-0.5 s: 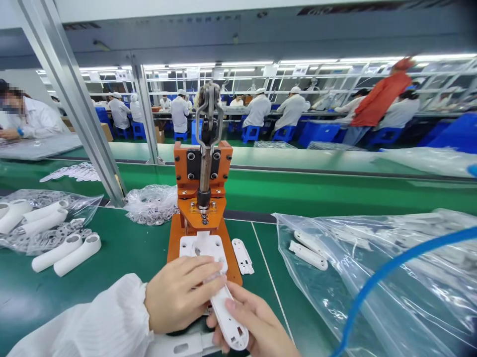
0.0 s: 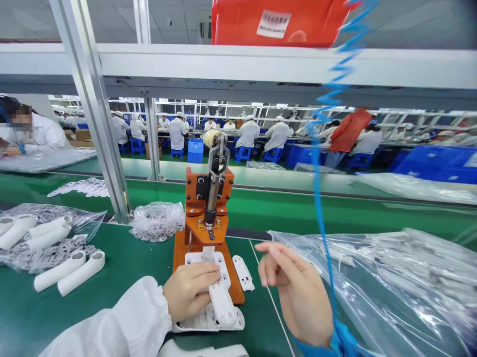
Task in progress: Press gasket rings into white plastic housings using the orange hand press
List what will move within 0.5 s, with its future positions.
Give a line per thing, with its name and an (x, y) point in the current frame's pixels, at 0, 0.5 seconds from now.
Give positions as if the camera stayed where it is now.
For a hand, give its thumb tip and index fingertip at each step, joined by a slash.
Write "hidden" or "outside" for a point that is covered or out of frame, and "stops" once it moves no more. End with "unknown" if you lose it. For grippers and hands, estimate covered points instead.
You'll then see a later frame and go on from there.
white plastic housing: (218, 290) (222, 299)
left hand: (212, 288)/(224, 276) (225, 299)/(228, 277)
right hand: (268, 242)/(258, 248) (218, 113)/(204, 136)

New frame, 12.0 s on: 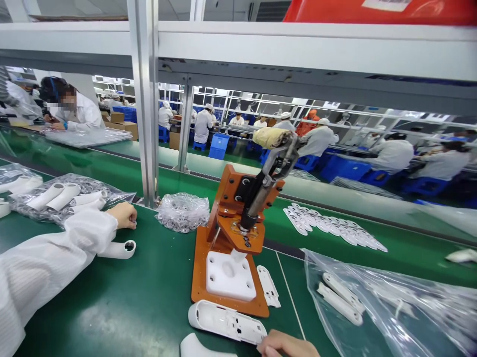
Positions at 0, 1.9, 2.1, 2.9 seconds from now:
left hand: (140, 222)/(135, 221) (230, 273)/(233, 267) (230, 272)/(226, 278) (232, 343)/(259, 338)

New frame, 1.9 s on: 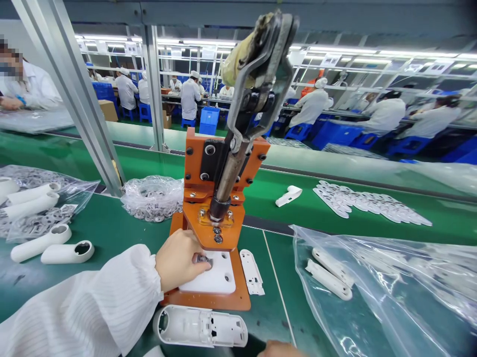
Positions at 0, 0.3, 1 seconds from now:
gray gasket ring: (204, 261) (207, 262) (189, 288)
left hand: (204, 262)/(208, 255) (205, 260)/(201, 267) outside

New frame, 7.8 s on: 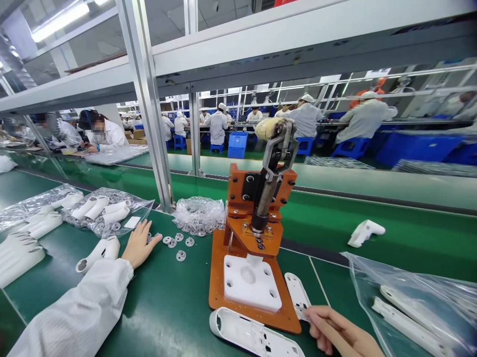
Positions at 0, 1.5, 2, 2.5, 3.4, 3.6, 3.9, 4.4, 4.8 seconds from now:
white plastic housing: (255, 335) (255, 335) (256, 338) (258, 341) (260, 348) (259, 348) outside outside outside
gray gasket ring: hidden (201, 265) (201, 265) (201, 264) (202, 272) (204, 267) (247, 331) outside (280, 349)
left hand: (160, 235)/(152, 222) (202, 269)/(204, 261) (203, 267)/(204, 261) (205, 267)/(200, 263) (202, 273)/(200, 269) (204, 267)/(201, 265) (246, 324)/(248, 325) outside outside/(289, 338)

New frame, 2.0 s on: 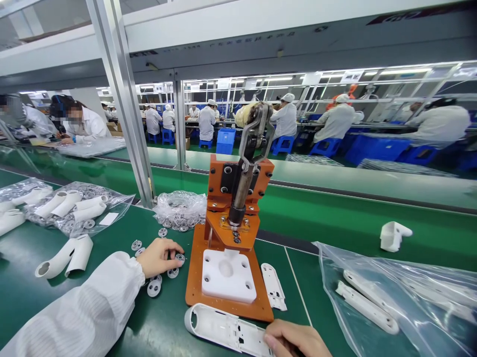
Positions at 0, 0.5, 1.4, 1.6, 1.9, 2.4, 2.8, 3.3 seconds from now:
white plastic housing: (231, 328) (231, 330) (233, 337) (232, 337) (232, 352) (240, 355) (247, 356) (237, 351)
gray gasket ring: (180, 259) (180, 258) (181, 266) (182, 261) (217, 325) outside (249, 339) (230, 273)
left hand: (182, 261)/(184, 255) (185, 261)/(180, 257) (181, 267)/(179, 263) (183, 261)/(179, 259) (217, 317)/(220, 317) outside (254, 346)/(259, 326) (231, 279)/(231, 268)

